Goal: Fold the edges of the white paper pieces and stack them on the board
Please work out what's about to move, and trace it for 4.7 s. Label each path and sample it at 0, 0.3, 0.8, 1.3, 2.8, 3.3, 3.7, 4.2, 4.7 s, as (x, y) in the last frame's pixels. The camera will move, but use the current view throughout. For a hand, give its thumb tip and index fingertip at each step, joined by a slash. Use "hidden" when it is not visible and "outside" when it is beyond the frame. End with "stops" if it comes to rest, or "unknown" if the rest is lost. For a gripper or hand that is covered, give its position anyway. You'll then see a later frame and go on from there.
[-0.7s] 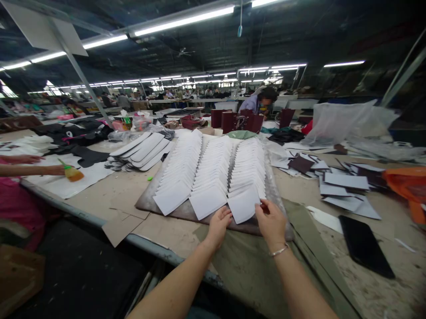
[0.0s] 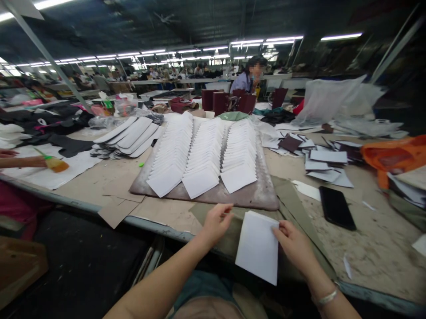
white paper piece with brown backing: (258, 247) (265, 260) (264, 262) (264, 263) (258, 266) (255, 268) stops
left hand: (233, 214)/(235, 207) (252, 249)/(254, 245) (250, 249)/(256, 244) (251, 248)/(255, 244) (244, 230)/(251, 227) (243, 234)/(251, 230) stops
right hand: (273, 227)/(272, 228) (269, 229)/(269, 216) (257, 229)/(248, 224) (257, 230)/(250, 231) (257, 235)/(246, 234) (260, 236)/(253, 231) (260, 238)/(253, 237) (260, 238)/(254, 232) (264, 239)/(260, 239)

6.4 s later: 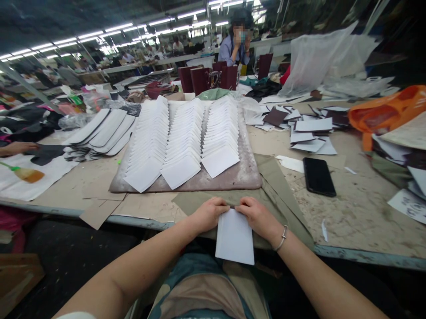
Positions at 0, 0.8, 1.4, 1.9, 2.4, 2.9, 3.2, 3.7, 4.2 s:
left hand: (225, 211)/(231, 211) (231, 208)/(238, 208) (230, 210)/(240, 210) (232, 211)/(241, 210) (231, 213)/(243, 209) (232, 214)/(243, 209) (231, 212)/(241, 209) (219, 211)/(229, 208) (219, 212)/(228, 208)
right hand: (241, 209)/(236, 212) (247, 208)/(242, 199) (247, 210)/(241, 213) (249, 210)/(245, 210) (253, 215)/(244, 214) (252, 201)/(253, 204) (245, 208)/(254, 210) (246, 207)/(255, 210) (232, 207)/(250, 207)

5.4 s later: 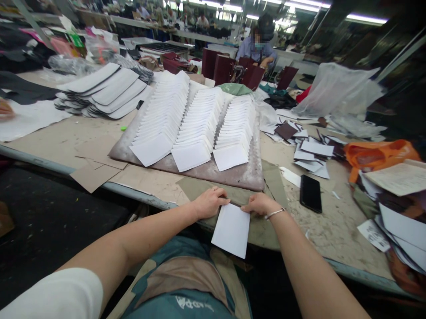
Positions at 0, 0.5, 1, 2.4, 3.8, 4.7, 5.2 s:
white paper piece with brown backing: (232, 229) (230, 231) (235, 232) (246, 222) stops
left hand: (222, 203)/(230, 203) (229, 207)/(229, 202) (235, 208)/(233, 207) (234, 205)/(240, 200) (230, 209)/(231, 210) (225, 204)/(231, 208) (220, 212)/(231, 207)
right hand: (242, 210)/(250, 210) (244, 209)/(250, 212) (251, 215)/(253, 216) (246, 207)/(240, 201) (249, 211)/(237, 210) stops

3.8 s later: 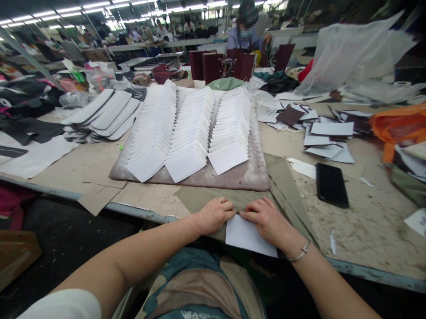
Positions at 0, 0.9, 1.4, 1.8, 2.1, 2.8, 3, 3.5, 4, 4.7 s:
left hand: (232, 217)/(235, 216) (225, 212)/(233, 214) (222, 221)/(233, 213) (218, 219)/(232, 213) (226, 211)/(238, 207) (233, 214)/(241, 213) (234, 216)/(239, 215) (231, 216)/(241, 214) (230, 217)/(241, 214) (231, 221)/(245, 214)
right hand: (254, 217)/(240, 216) (251, 219)/(238, 216) (251, 218)/(238, 216) (252, 219)/(238, 216) (245, 218)/(236, 216) (249, 214)/(241, 214) (247, 215)/(242, 218) (249, 216)/(242, 213) (252, 216)/(247, 218) (257, 218)/(250, 203)

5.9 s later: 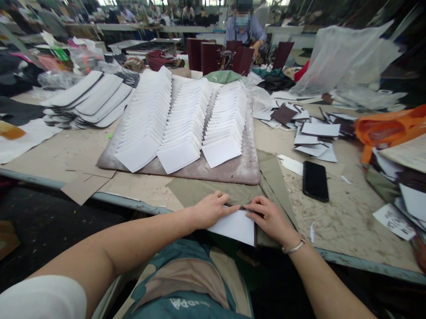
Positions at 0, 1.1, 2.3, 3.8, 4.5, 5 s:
white paper piece with brown backing: (234, 225) (239, 222) (234, 221) (235, 223) (260, 209) (256, 204)
left hand: (224, 214)/(239, 207) (216, 213)/(227, 205) (208, 209)/(217, 202) (215, 212)/(208, 222) (212, 206)/(207, 214) (215, 197)/(211, 211)
right hand: (249, 212)/(244, 207) (251, 218)/(239, 211) (250, 221)/(239, 212) (264, 208)/(258, 219) (269, 196)/(272, 205) unknown

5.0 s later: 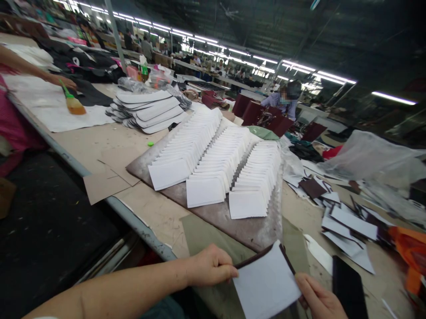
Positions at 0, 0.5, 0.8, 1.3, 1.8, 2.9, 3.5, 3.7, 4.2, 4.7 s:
white paper piece with brown backing: (266, 283) (358, 225) stops
white paper piece with brown backing: (248, 205) (248, 205) (245, 206) (253, 199) (257, 285) outside outside outside outside outside
left hand: (242, 274)/(228, 287) (229, 250)/(233, 250) (228, 245)/(231, 247) (242, 243)/(248, 230) (242, 219)/(245, 213) (247, 312)/(247, 302) (247, 311)/(246, 303) (245, 310)/(247, 302) (243, 277)/(251, 267) (241, 277)/(248, 273)

